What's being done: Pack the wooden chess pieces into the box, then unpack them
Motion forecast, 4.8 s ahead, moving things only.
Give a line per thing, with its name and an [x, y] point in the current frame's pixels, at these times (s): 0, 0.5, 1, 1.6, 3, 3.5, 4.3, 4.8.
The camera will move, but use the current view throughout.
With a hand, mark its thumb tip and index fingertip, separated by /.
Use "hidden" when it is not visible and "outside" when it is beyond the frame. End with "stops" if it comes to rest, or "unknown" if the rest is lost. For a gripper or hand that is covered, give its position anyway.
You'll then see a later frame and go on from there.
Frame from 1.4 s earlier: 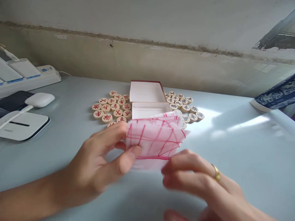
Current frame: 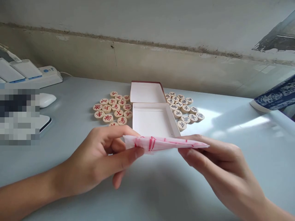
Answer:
folded plastic chessboard sheet with red grid: [162, 144] [159, 137] [154, 121] [158, 117] [154, 122] [153, 126] stops
left hand: [146, 151]/[143, 159] [135, 143]/[146, 139] [137, 137]/[143, 122] [136, 140]/[142, 140] [134, 141]/[138, 146] stops
right hand: [178, 146]/[167, 153] [181, 140]/[170, 137] [180, 142]/[160, 130] [182, 140]/[161, 124] [179, 145]/[160, 134] [179, 145]/[160, 138] [179, 147]/[159, 139] [189, 127]/[180, 124]

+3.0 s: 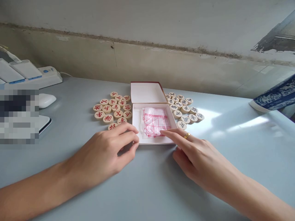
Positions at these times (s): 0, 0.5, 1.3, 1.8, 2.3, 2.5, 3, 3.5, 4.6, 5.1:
round wooden chess piece with black character: [182, 125] [182, 125] [182, 125] [182, 125] [183, 131] [187, 127] [156, 170] [153, 158] [162, 148] [155, 149]
left hand: [134, 142]/[138, 147] [134, 141]/[137, 146] [134, 142]/[138, 146] [133, 141]/[136, 145] [133, 140]/[141, 139] [134, 146]/[142, 150] [154, 169]/[154, 177] [146, 160]/[156, 159] [153, 157]/[161, 148] [156, 154]/[149, 158]
right hand: [180, 145]/[160, 134] [179, 145]/[160, 139] [179, 147]/[159, 140] [189, 127]/[180, 125] [184, 132]/[180, 133] [188, 128]/[183, 127] [157, 178]/[153, 165] [161, 163]/[160, 169] [161, 156]/[169, 157] [162, 151]/[156, 152]

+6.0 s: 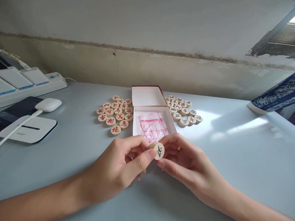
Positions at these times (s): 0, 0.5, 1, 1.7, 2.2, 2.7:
round wooden chess piece with black character: [157, 150] [157, 160] [158, 156] [154, 150] [159, 163] [158, 158]
left hand: [159, 152]/[150, 165] [158, 167]/[161, 176] [164, 164]/[171, 164] [157, 161]/[154, 143] [162, 158]/[160, 172] [160, 161]/[150, 174]
right hand: [157, 159]/[159, 155] [160, 164]/[162, 163] [166, 157]/[160, 156] [169, 161]/[158, 162] [167, 164]/[154, 157] [163, 164]/[159, 152]

